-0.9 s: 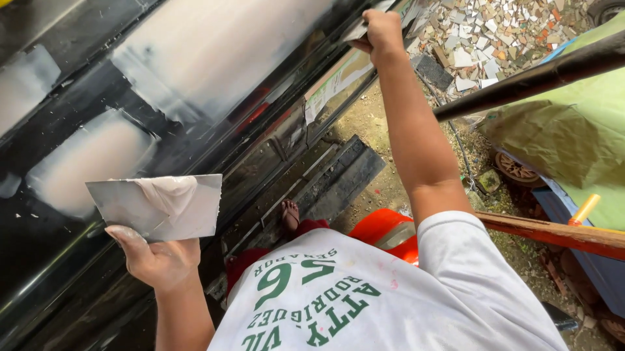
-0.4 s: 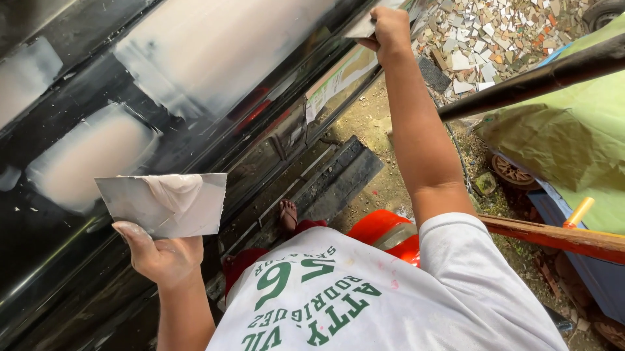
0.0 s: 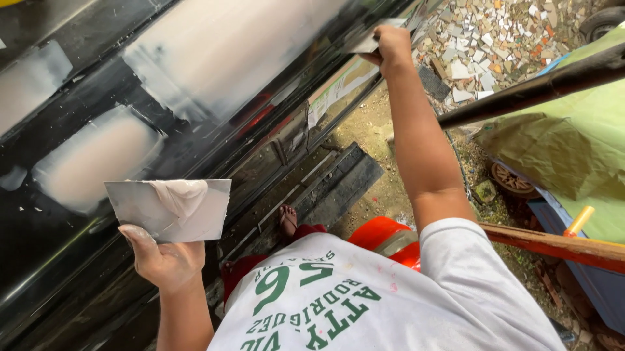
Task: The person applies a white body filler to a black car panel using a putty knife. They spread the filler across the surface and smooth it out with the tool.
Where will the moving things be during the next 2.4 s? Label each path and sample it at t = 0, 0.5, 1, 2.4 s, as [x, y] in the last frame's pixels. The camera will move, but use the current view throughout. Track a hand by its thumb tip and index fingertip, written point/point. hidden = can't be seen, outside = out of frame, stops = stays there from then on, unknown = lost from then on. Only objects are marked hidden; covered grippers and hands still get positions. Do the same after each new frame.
metal plate with a blob of body filler: [170, 210] [194, 204] [233, 183] [239, 174]
dark flat metal putty spreader: [377, 37] [398, 53] [356, 51] [355, 50]
left hand: [155, 219]/[135, 210] [181, 214]/[156, 210] [190, 181]/[205, 162] [200, 172]/[205, 150]
right hand: [376, 27]/[368, 29] [389, 63]/[397, 47] [358, 60]/[353, 46] [354, 59]/[351, 46]

